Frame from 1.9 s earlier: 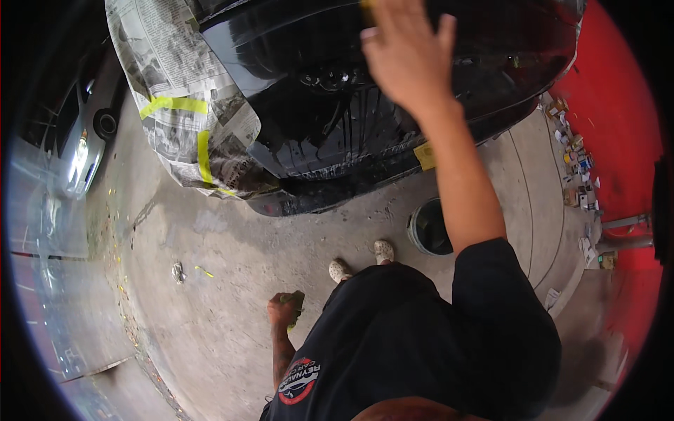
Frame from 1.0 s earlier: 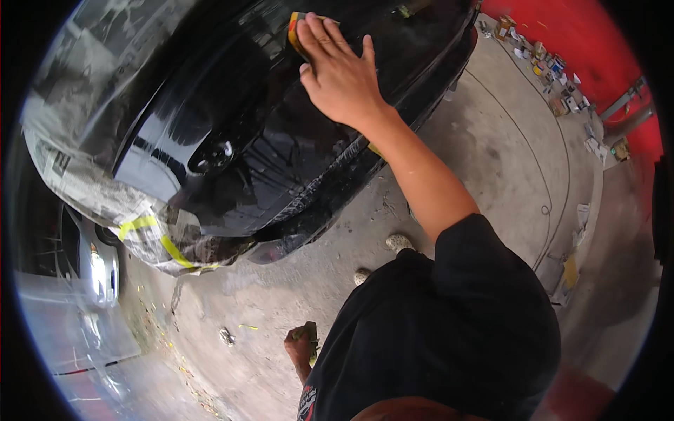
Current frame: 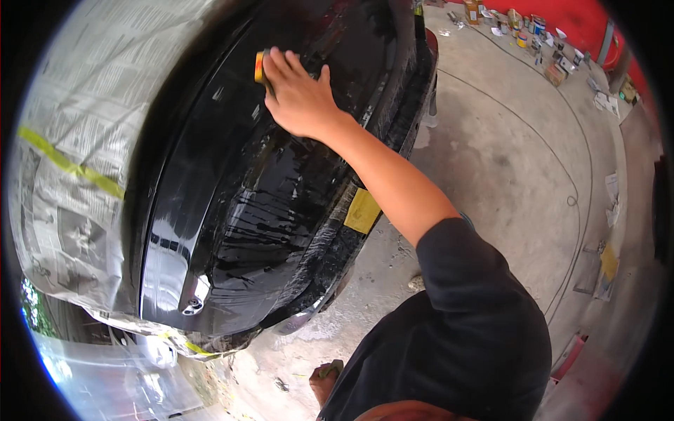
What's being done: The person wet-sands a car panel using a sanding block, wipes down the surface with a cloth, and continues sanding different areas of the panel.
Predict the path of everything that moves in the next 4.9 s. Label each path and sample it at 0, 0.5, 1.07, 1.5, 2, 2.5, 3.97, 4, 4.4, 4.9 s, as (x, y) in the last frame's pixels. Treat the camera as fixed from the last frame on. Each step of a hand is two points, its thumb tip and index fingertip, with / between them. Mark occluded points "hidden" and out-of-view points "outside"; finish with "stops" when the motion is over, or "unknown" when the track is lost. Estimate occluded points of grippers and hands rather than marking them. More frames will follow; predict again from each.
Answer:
yellow sanding block with gray sandpaper: (266, 68) (287, 37) (313, 278) (324, 304) (342, 266) (339, 263) (337, 357) (331, 368) (331, 389) (346, 355)
yellow-green cloth: (332, 370) (321, 353) (316, 312) (321, 324) (308, 318) (328, 311) (332, 371) (326, 383) (327, 405) (350, 373)
pale green sponge: hidden hidden (432, 236) (432, 236) (432, 236) (432, 236) (432, 236) (431, 234) (429, 244) (382, 89)
left hand: (332, 370)/(330, 367) (321, 351)/(314, 345) (317, 315)/(288, 281) (325, 320)/(314, 302) (279, 309)/(289, 292) (304, 298)/(320, 295) (331, 353)/(326, 365) (328, 365)/(322, 375) (327, 387)/(324, 393) (341, 358)/(340, 363)
right hand: (268, 95)/(274, 54) (277, 68)/(290, 32) (324, 286)/(309, 275) (333, 305)/(325, 297) (346, 273)/(344, 261) (342, 273)/(344, 263) (432, 248)/(435, 241) (434, 244)/(436, 237) (432, 256)/(434, 249) (386, 94)/(387, 74)

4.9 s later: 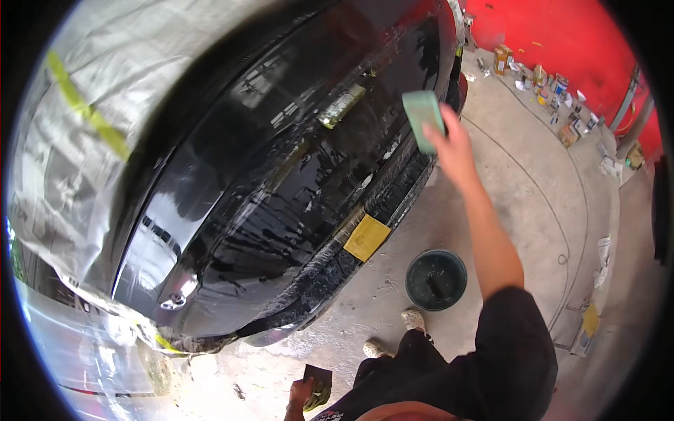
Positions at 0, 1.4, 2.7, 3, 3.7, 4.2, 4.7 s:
yellow sanding block with gray sandpaper: (318, 377) (304, 408) (459, 351) (432, 403) (443, 405) outside outside
yellow-green cloth: (319, 396) outside (417, 308) (428, 293) (439, 303) (283, 318) (252, 215)
pale green sponge: (424, 120) (308, 313) (429, 272) stops
left hand: (313, 379)/(310, 384) (299, 410)/(303, 412) (425, 301)/(425, 297) (427, 298)/(429, 286) (440, 300)/(447, 291) (290, 317)/(293, 302) (275, 241)/(286, 213)
right hand: (428, 127)/(433, 106) (302, 332)/(298, 316) (463, 356)/(462, 357) (425, 407)/(430, 407) (444, 405)/(443, 402) outside outside

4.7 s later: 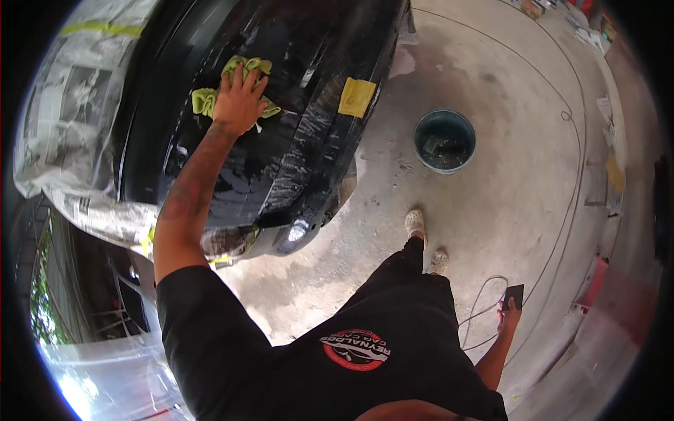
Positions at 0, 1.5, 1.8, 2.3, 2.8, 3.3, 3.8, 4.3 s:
yellow sanding block with gray sandpaper: (513, 298) (464, 341) (476, 337) (466, 330) (495, 321) (500, 287) (403, 245) (205, 157)
yellow-green cloth: (238, 88) (277, 121) (314, 86) (285, 92) (253, 206) (228, 189) (184, 177) (144, 152)
left hand: (264, 106)/(266, 76) (278, 149)/(291, 139) (314, 111)/(320, 103) (295, 120)/(310, 92) (256, 221)/(263, 207) (239, 206)/(242, 190) (197, 196)/(204, 182) (158, 166)/(167, 158)
right hand: (511, 299)/(510, 297) (462, 337)/(464, 337) (472, 336)/(473, 335) (464, 328)/(466, 328) (493, 319)/(496, 317) (490, 285)/(500, 277) (265, 202)/(276, 177) (187, 181)/(207, 145)

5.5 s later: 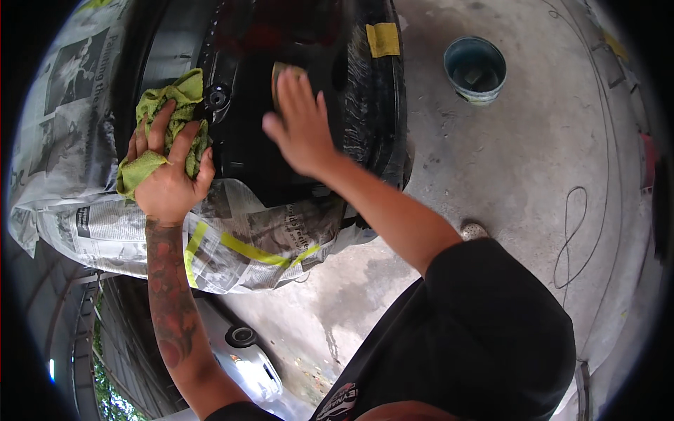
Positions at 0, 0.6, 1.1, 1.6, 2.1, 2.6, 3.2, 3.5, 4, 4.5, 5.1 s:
yellow sanding block with gray sandpaper: (289, 86) (313, 150) (320, 159) (329, 164) (332, 140) (327, 161) (314, 99) (279, 165) (252, 121) (244, 85) (327, 65)
right hand: (264, 125)/(286, 80) (292, 175)/(309, 129) (307, 182)/(321, 140) (318, 187)/(331, 149) (322, 166)/(336, 128) (318, 184)/(331, 142) (296, 142)/(307, 99) (270, 198)/(265, 148) (243, 173)/(238, 122) (238, 125)/(244, 76) (307, 86)/(314, 54)

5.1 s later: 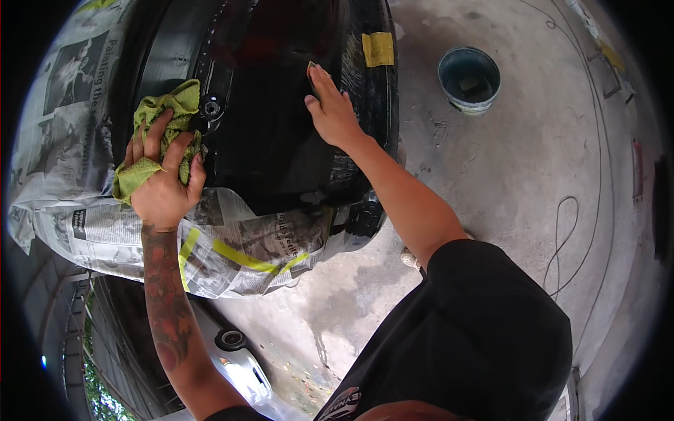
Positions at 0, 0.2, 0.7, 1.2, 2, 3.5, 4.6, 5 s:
yellow sanding block with gray sandpaper: (315, 79) (249, 91) (298, 92) (311, 103) (315, 103) (245, 126) (251, 92) (295, 93)
left hand: (191, 153)/(185, 133) (189, 156)/(183, 137) (190, 158)/(183, 140) (189, 158)/(184, 138) (188, 158)/(181, 140) (184, 160)/(184, 142) (177, 161)/(181, 139) (175, 160)/(181, 140)
right hand: (296, 100)/(303, 68) (250, 121)/(246, 80) (284, 106)/(302, 77) (294, 122)/(315, 91) (294, 134)/(312, 100) (228, 165)/(235, 115) (240, 122)/(252, 79) (275, 105)/(297, 76)

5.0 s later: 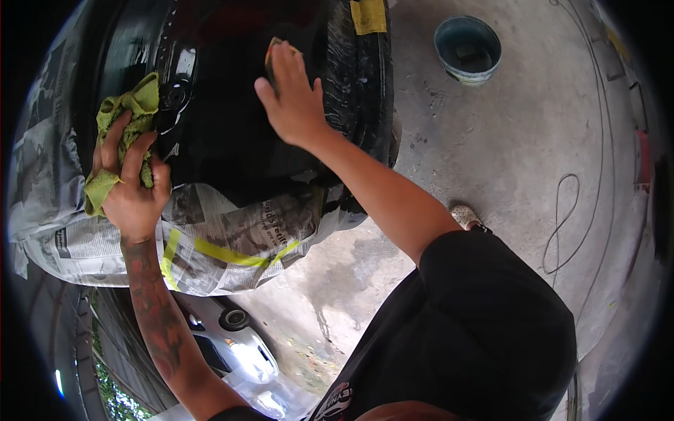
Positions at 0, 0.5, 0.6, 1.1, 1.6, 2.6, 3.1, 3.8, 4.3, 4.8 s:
yellow sanding block with gray sandpaper: (280, 63) (297, 64) (315, 22) (311, 92) (256, 179) (230, 161) (215, 163) (216, 129) (276, 39) (287, 49)
yellow-green cloth: (123, 139) (122, 139) (125, 135) (126, 134) (124, 141) (116, 157) (119, 149) (125, 141) stops
right hand: (257, 77)/(282, 44) (281, 63)/(308, 36) (298, 32)/(319, 10) (290, 120)/(311, 83) (266, 221)/(246, 186) (251, 208)/(221, 179) (233, 205)/(196, 179) (211, 168)/(203, 112) (239, 61)/(263, 26) (259, 74)/(288, 42)

